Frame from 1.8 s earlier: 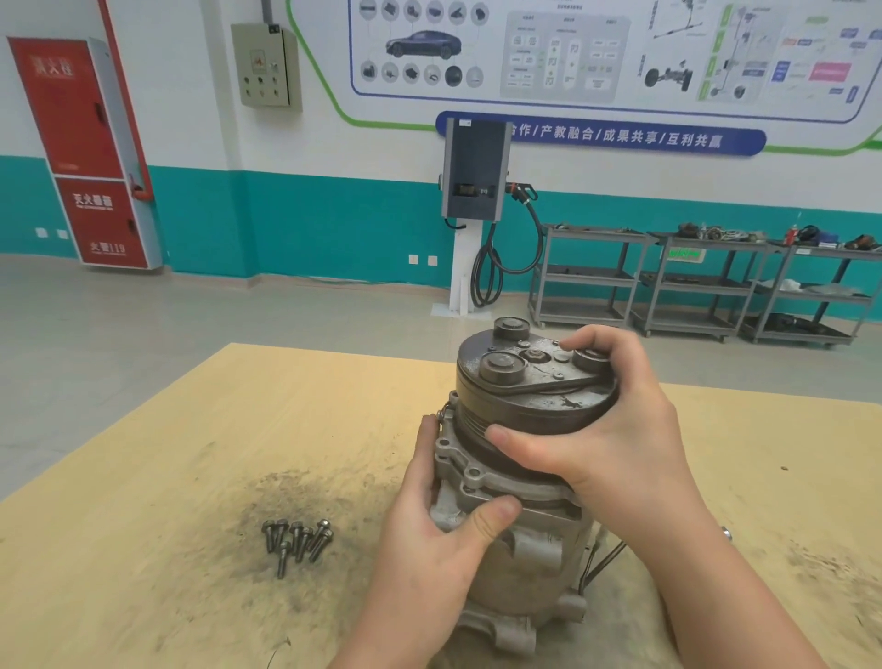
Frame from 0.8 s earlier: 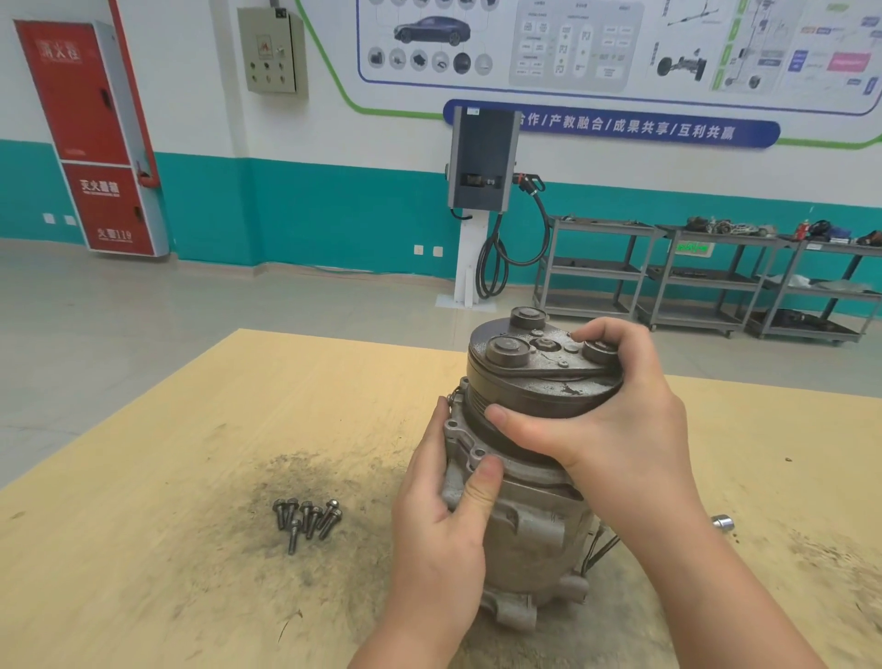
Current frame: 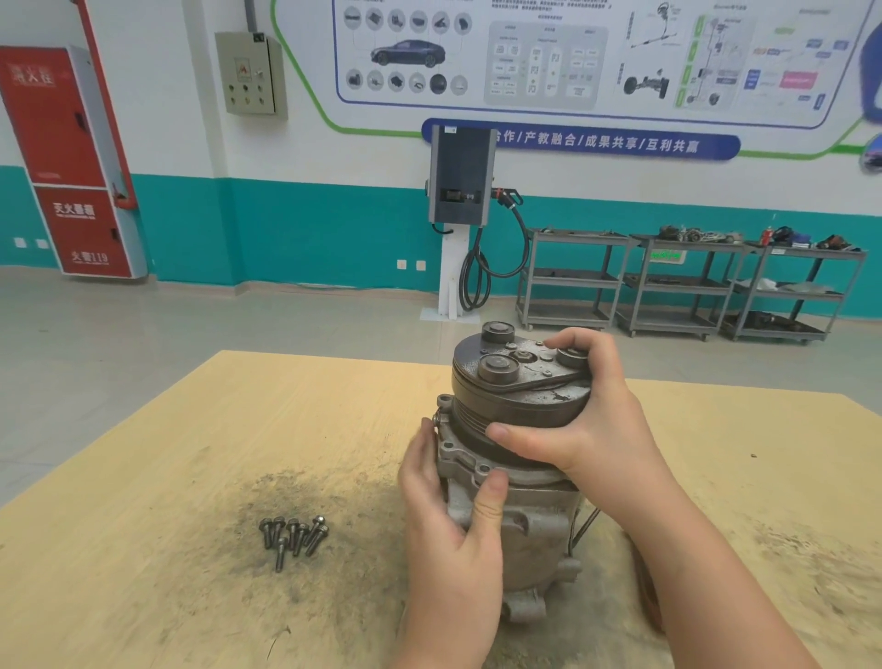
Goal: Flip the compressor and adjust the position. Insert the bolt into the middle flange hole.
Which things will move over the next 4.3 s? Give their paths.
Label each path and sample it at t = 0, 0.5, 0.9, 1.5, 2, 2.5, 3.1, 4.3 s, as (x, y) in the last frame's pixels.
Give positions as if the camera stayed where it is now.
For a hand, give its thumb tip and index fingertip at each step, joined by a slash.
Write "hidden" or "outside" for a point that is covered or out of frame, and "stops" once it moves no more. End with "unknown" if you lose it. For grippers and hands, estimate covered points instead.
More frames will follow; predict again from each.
dark steel bolt: (280, 553) (280, 553) (280, 553) (280, 553) (280, 553) (280, 553) (288, 563) (461, 427)
dark steel bolt: (317, 541) (317, 541) (317, 541) (317, 541) hidden hidden (330, 546) (525, 442)
left hand: (506, 476)/(435, 415) (499, 484)/(484, 479) (499, 477)/(488, 510) (534, 487)/(453, 414) (347, 468)/(366, 453) (263, 512)/(281, 507) (302, 509)/(314, 515) (464, 438)/(477, 415)
right hand: (485, 444)/(542, 343) (486, 442)/(541, 343) (479, 437)/(542, 343) (658, 389)/(671, 409) (637, 477)/(626, 534) (330, 521)/(323, 498) (334, 522)/(333, 536) (531, 421)/(527, 403)

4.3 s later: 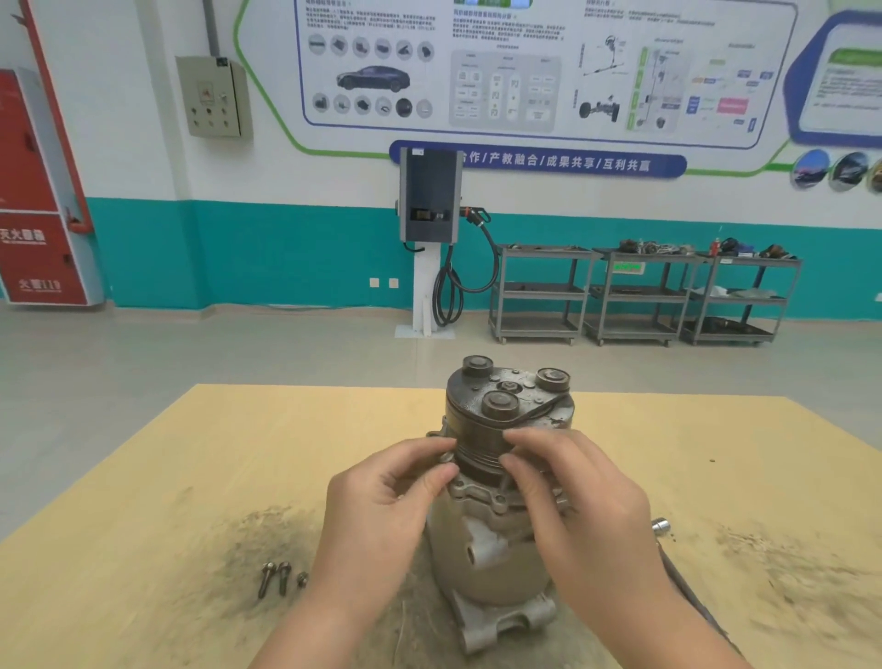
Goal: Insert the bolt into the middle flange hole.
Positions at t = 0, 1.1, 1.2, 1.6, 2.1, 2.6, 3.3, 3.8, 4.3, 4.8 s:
metal compressor with pulley: (502, 499) (502, 499) (502, 499) (505, 496) (505, 486) (505, 486) (505, 486) (505, 486) (504, 485) (517, 486)
dark steel bolt: (448, 462) (575, 474) stops
dark steel bolt: (506, 473) (578, 469) stops
dark steel bolt: hidden hidden hidden hidden (289, 610) (271, 551) (451, 431) (452, 449) (501, 462) (552, 476)
dark steel bolt: hidden hidden hidden hidden hidden (299, 608) (485, 451) (474, 464) (523, 465) (579, 465)
left hand: (450, 469)/(461, 448) (353, 555)/(338, 564) (359, 607)/(326, 601) (328, 617)/(308, 613) (312, 619)/(311, 611) (269, 549)/(275, 541) (446, 443)/(454, 428) (446, 453)/(464, 444) (499, 511)/(487, 401) (563, 511)/(460, 405)
right hand: (510, 451)/(506, 434) (470, 544)/(592, 461) (437, 564)/(594, 463) (470, 536)/(591, 450) (461, 586)/(477, 602) (297, 598)/(297, 586) (480, 464)/(486, 443) (474, 479)/(475, 471) (482, 489)/(446, 431) (432, 571)/(569, 522)

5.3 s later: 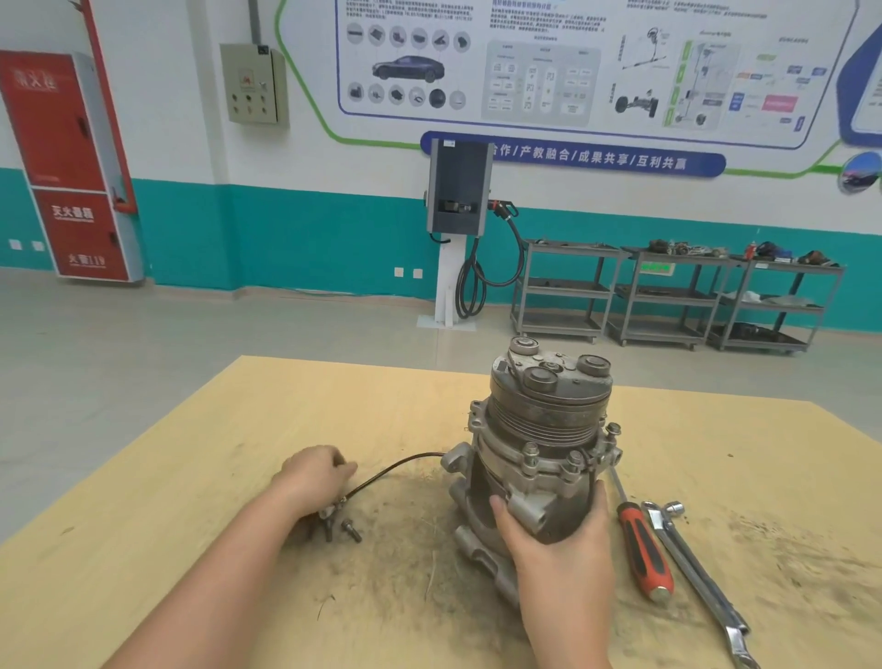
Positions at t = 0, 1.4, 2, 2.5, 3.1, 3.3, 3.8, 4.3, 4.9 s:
metal compressor with pulley: (540, 462) (535, 458) (535, 458) (535, 458) (528, 446) (526, 452) (524, 444) stops
dark steel bolt: (351, 531) (391, 553) (482, 597) (552, 550) (638, 493) (668, 474) (636, 441) (603, 408) (581, 422)
dark steel bolt: (328, 524) (405, 542) (493, 586) hidden hidden hidden (535, 562) hidden hidden
dark steel bolt: hidden (398, 547) (495, 574) hidden hidden hidden hidden hidden hidden
left hand: (352, 464)/(340, 470) (412, 535)/(403, 516) (426, 518)/(429, 523) (421, 464)/(419, 457) (480, 402)/(484, 384) (524, 454)/(500, 401) (512, 518)/(548, 507) (507, 427)/(515, 425) (541, 391)/(530, 405)
right hand: (484, 502)/(588, 462) (553, 544)/(581, 542) (484, 551)/(458, 535) (632, 481)/(606, 544) (620, 424)/(638, 465) (643, 457)/(630, 447) (534, 493)/(530, 508) (573, 409)/(575, 406) (553, 433)/(577, 424)

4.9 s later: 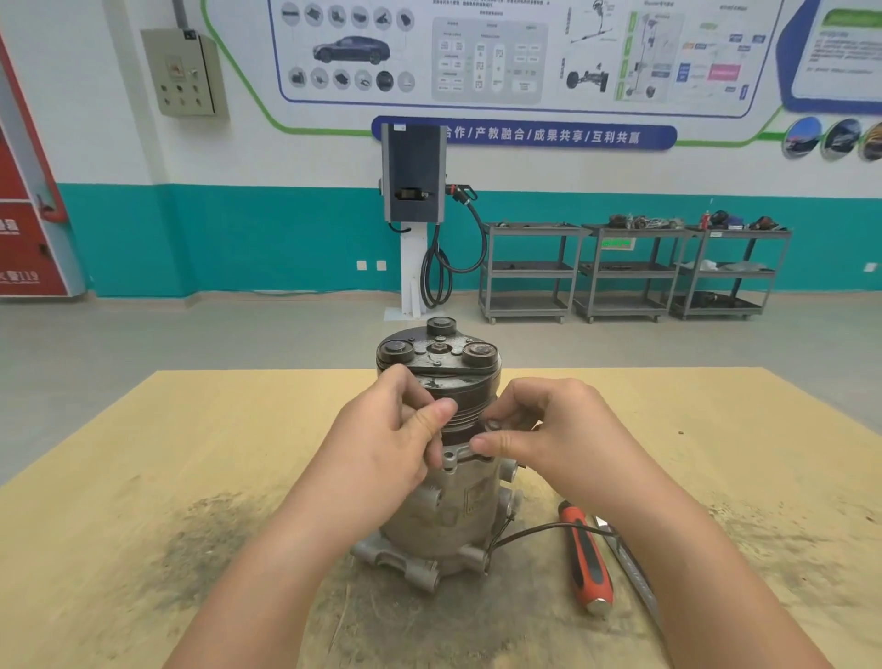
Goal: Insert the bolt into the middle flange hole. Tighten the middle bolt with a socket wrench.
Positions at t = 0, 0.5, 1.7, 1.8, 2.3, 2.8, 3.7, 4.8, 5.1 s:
metal compressor with pulley: (438, 452) (438, 452) (426, 455) (422, 456) (395, 457) (415, 453) stops
L-shaped chrome socket wrench: (630, 566) (630, 566) (630, 566) (630, 566) (630, 566) (630, 566) (630, 566) (539, 352) (430, 365)
dark steel bolt: (482, 430) hidden hidden (404, 458) stops
dark steel bolt: hidden (449, 434) (363, 449) stops
dark steel bolt: hidden hidden hidden hidden (380, 460) (479, 406) (486, 421) stops
left hand: (444, 394)/(431, 413) (452, 386)/(438, 412) (414, 487)/(334, 421) (370, 471)/(292, 425) (345, 433)/(361, 443) (432, 487)/(337, 402) (421, 495)/(341, 401) (422, 502)/(365, 336) (424, 480)/(391, 400)
right hand: (460, 443)/(484, 432) (439, 442)/(433, 404) (424, 441)/(408, 424) (448, 411)/(430, 392) (361, 494)/(367, 449) (471, 409)/(475, 399) (555, 386)/(565, 386) (560, 298)/(540, 295) (437, 309)/(435, 312)

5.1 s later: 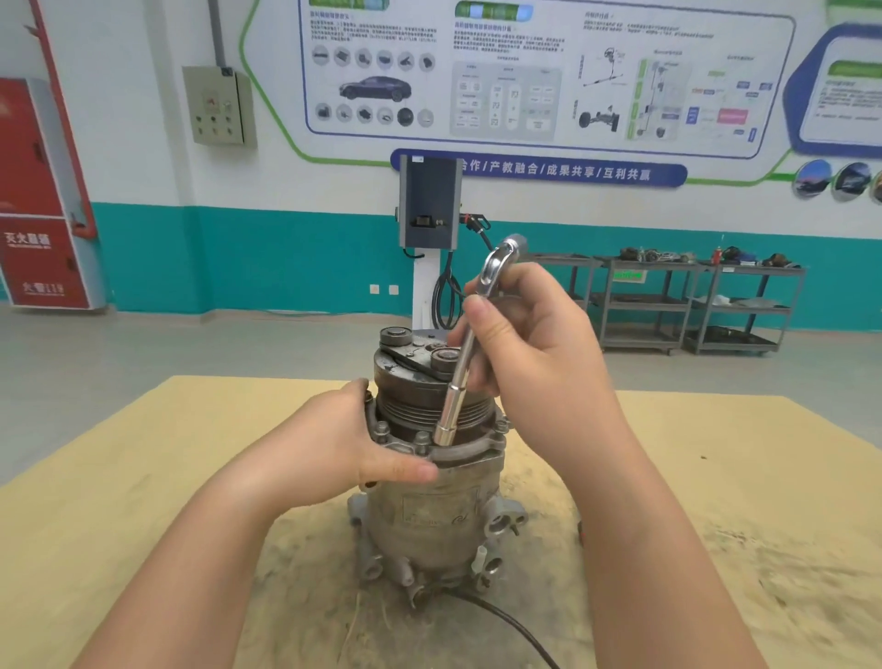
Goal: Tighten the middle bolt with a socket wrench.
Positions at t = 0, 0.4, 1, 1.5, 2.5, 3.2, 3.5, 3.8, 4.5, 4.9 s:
metal compressor with pulley: (433, 459) (432, 476) (437, 484) stops
L-shaped chrome socket wrench: (469, 338) (467, 346) (486, 363) (484, 374) (495, 380) (497, 389) (495, 393) (498, 393) (497, 387) (493, 382)
dark steel bolt: (423, 441) (423, 441) (476, 478) (478, 485) (482, 493) (485, 495) (484, 496) (484, 501) (482, 494) (484, 489)
left hand: (446, 478)/(411, 401) (464, 475)/(419, 461) (519, 394)/(488, 359) (498, 379)/(506, 385) (523, 390)/(511, 368) (516, 401)/(514, 367) (498, 376)/(511, 368) (522, 402)/(507, 380) (508, 389)/(511, 366) (516, 392)/(518, 367)
right hand: (468, 299)/(466, 301) (473, 282)/(471, 280) (475, 327)/(462, 297) (466, 333)/(424, 343) (482, 349)/(468, 348) (475, 343)/(455, 333) (493, 343)/(449, 340) (487, 353)/(482, 360) (475, 353)/(464, 354) (473, 353)/(467, 349)

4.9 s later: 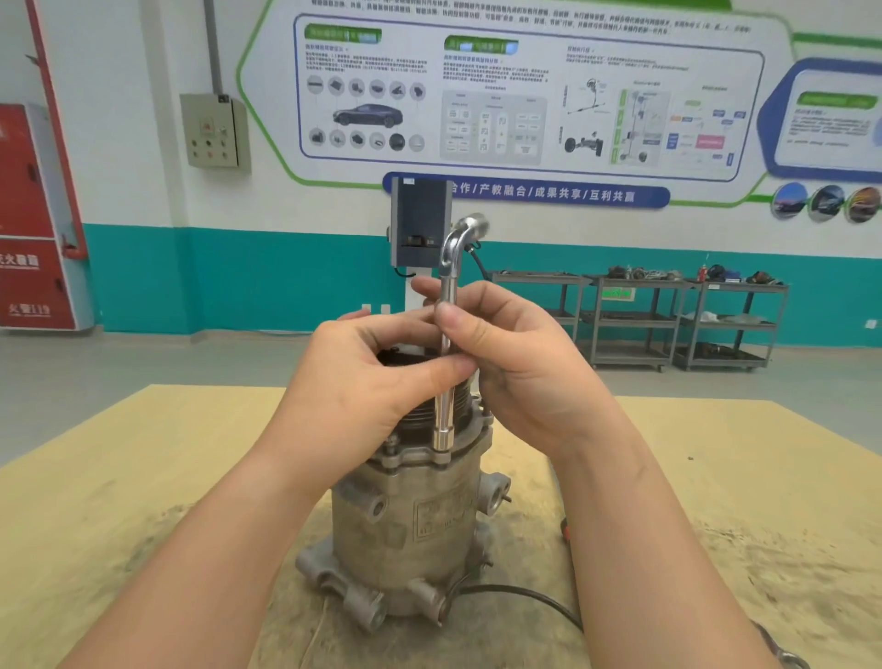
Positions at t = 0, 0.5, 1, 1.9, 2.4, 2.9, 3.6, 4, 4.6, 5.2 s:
L-shaped chrome socket wrench: (446, 334) (445, 336) (449, 338) (444, 339) (442, 337) (445, 334) (446, 341) (454, 334) (457, 354) (451, 352)
left hand: (479, 359)/(483, 336) (483, 356)/(487, 335) (483, 353)/(482, 339) (463, 343)/(484, 338) (464, 346)/(501, 333) (481, 197)/(463, 235) (502, 239)/(460, 220) (504, 246)/(535, 233) (528, 224)/(503, 272) (402, 169)/(452, 215)
right hand: (436, 323)/(432, 321) (429, 320)/(443, 330) (436, 317)/(444, 328) (449, 298)/(413, 306) (441, 305)/(419, 322) (447, 302)/(419, 314) (425, 311)/(399, 370) (428, 338)/(413, 351) (421, 378)/(398, 358) (422, 368)/(409, 334)

